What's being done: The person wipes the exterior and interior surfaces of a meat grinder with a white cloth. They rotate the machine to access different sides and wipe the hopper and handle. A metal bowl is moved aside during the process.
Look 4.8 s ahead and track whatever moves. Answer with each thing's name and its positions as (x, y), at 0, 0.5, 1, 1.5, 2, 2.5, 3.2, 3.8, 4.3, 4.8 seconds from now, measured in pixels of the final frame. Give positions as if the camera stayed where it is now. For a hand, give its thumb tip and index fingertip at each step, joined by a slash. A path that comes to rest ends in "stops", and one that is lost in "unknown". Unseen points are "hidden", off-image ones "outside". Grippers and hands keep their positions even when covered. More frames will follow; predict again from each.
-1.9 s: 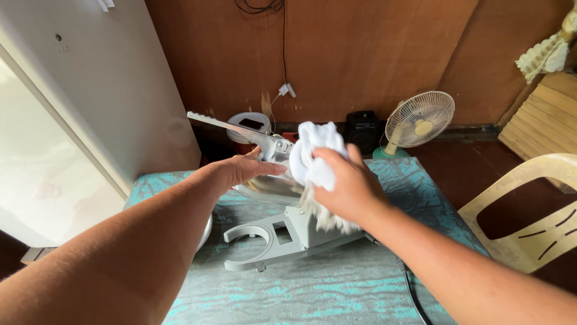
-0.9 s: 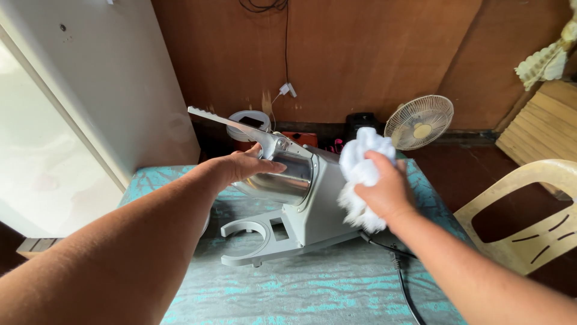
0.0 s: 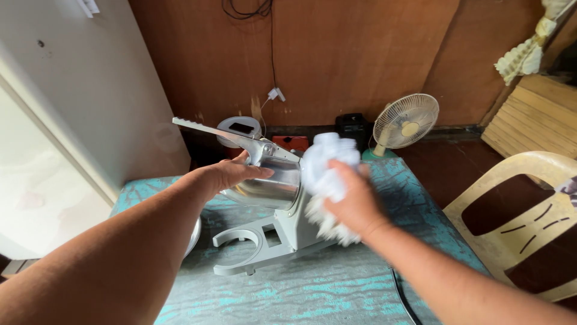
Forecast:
white cloth: (328, 181) (318, 179) (312, 230) (312, 244) (315, 243) (317, 210) (293, 160) (305, 204) (324, 170) (285, 176)
left hand: (269, 175)/(253, 155) (270, 175)/(247, 152) (271, 170)/(253, 149) (270, 168)/(252, 150) (268, 168)/(251, 149) (269, 166)/(249, 148) (269, 158)/(256, 154) (269, 160)/(253, 151) (268, 162)/(248, 152) (267, 155)/(250, 153)
right hand: (329, 202)/(330, 167) (327, 202)/(327, 167) (320, 257)/(309, 223) (329, 261)/(308, 243) (332, 252)/(317, 239) (334, 231)/(318, 208) (309, 192)/(289, 165) (321, 233)/(308, 206) (327, 203)/(320, 171) (305, 197)/(280, 173)

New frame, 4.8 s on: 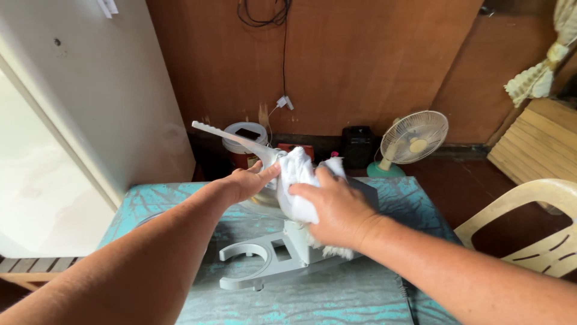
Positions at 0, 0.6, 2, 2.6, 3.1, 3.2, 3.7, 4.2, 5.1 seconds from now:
white cloth: (302, 190) (330, 174) (382, 205) (363, 191) (301, 257) (308, 244) (328, 192) (355, 197) (341, 204)
gray metal grinder machine: (303, 213) (306, 214) (305, 211) (306, 218) (302, 208) (308, 207) (304, 217) (306, 225) (299, 231)
left hand: (282, 165)/(262, 162) (286, 171)/(264, 165) (280, 169)/(262, 161) (286, 178)/(262, 163) (281, 172)/(263, 163) (280, 172)/(263, 166) (286, 177)/(261, 162) (291, 201)/(263, 175) (287, 214)/(259, 189)
right hand: (322, 212)/(298, 186) (338, 192)/(316, 170) (371, 218)/(381, 184) (364, 199)/(351, 170) (328, 267)/(299, 254) (335, 262)/(304, 252) (350, 221)/(334, 195) (358, 206)/(342, 179) (334, 215)/(324, 178)

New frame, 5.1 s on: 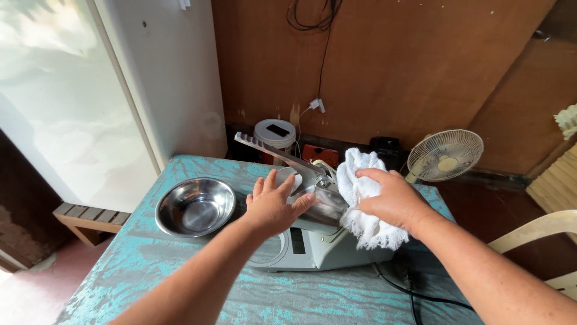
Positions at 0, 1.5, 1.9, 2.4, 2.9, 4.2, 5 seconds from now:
white cloth: (368, 197) (251, 219) (253, 219) (259, 218) (261, 229) (260, 195) (254, 204)
left hand: (317, 198)/(294, 173) (258, 213)/(251, 189) (261, 213)/(256, 183) (262, 217)/(261, 189) (261, 222)/(253, 199) (263, 195)/(262, 173) (260, 203)/(258, 187)
right hand: (360, 205)/(355, 172) (348, 204)/(357, 178) stops

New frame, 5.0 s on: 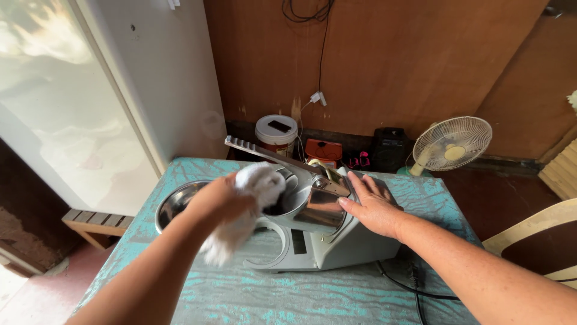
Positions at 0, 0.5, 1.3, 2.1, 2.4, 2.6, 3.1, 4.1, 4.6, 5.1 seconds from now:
white cloth: (246, 206) (246, 209) (246, 209) (249, 220) (257, 226) (246, 208) (263, 219) (342, 200) (378, 178) (373, 183)
left hand: (251, 204)/(250, 187) (247, 207)/(248, 192) (248, 207)/(249, 205) (253, 209)/(260, 206) (255, 218)/(239, 201) (252, 207)/(236, 192) (261, 214)/(253, 192) (319, 174)/(328, 177) (287, 206)/(283, 209) (286, 206)/(282, 210)
right hand: (340, 200)/(351, 172) (339, 202)/(350, 173) (341, 200)/(351, 173) (340, 199)/(350, 171) (338, 198)/(349, 170) (339, 197)/(350, 170) (339, 197)/(351, 171) (334, 204)/(339, 158) (371, 182)/(372, 158) (368, 188)/(366, 165)

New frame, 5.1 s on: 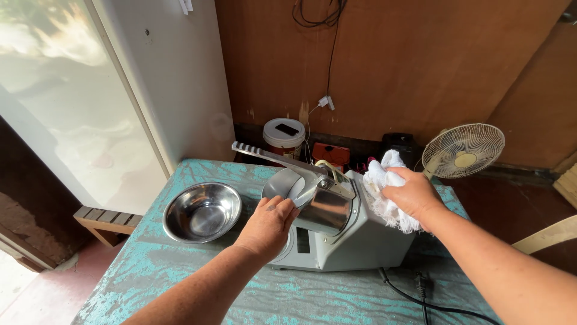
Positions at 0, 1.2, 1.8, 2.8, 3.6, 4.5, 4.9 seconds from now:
white cloth: (386, 190) (391, 214) (400, 215) (390, 226) (396, 206) (385, 193) (401, 223)
gray metal grinder machine: (329, 216) (326, 215) (330, 219) (348, 222) (350, 229) (342, 224) (345, 223)
left hand: (296, 211)/(292, 215) (288, 220)/(283, 212) (300, 242)/(297, 234) (313, 246)/(307, 237) (356, 282)/(350, 276) (324, 232)/(322, 199) (324, 235)/(322, 195)
right hand: (380, 194)/(379, 171) (388, 218)/(393, 189) (395, 216)/(412, 188) (390, 227)/(395, 200) (402, 206)/(394, 189) (382, 198)/(391, 174) (391, 223)/(398, 200)

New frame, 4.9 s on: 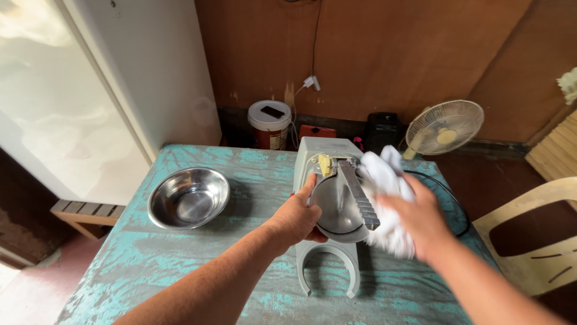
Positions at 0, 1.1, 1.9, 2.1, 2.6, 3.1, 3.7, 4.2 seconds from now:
white cloth: (386, 199) (383, 186) (289, 189) (289, 180) (299, 175) (296, 202) (298, 204) (291, 220)
gray metal grinder machine: (332, 202) (322, 196) (326, 202) (326, 202) (338, 201) stops
left hand: (312, 214)/(308, 176) (367, 203)/(374, 207) (301, 186)/(289, 169) (292, 183)/(290, 161) (305, 181)/(304, 154) (305, 199)/(296, 178) (297, 203)/(303, 182) (302, 211)/(304, 202)
right hand: (377, 199)/(382, 177) (379, 190)/(368, 157) (345, 215)/(335, 187) (351, 196)/(341, 178) (360, 187)/(359, 178) (362, 174)/(358, 176) (368, 173)/(360, 176) (362, 177)/(356, 176)

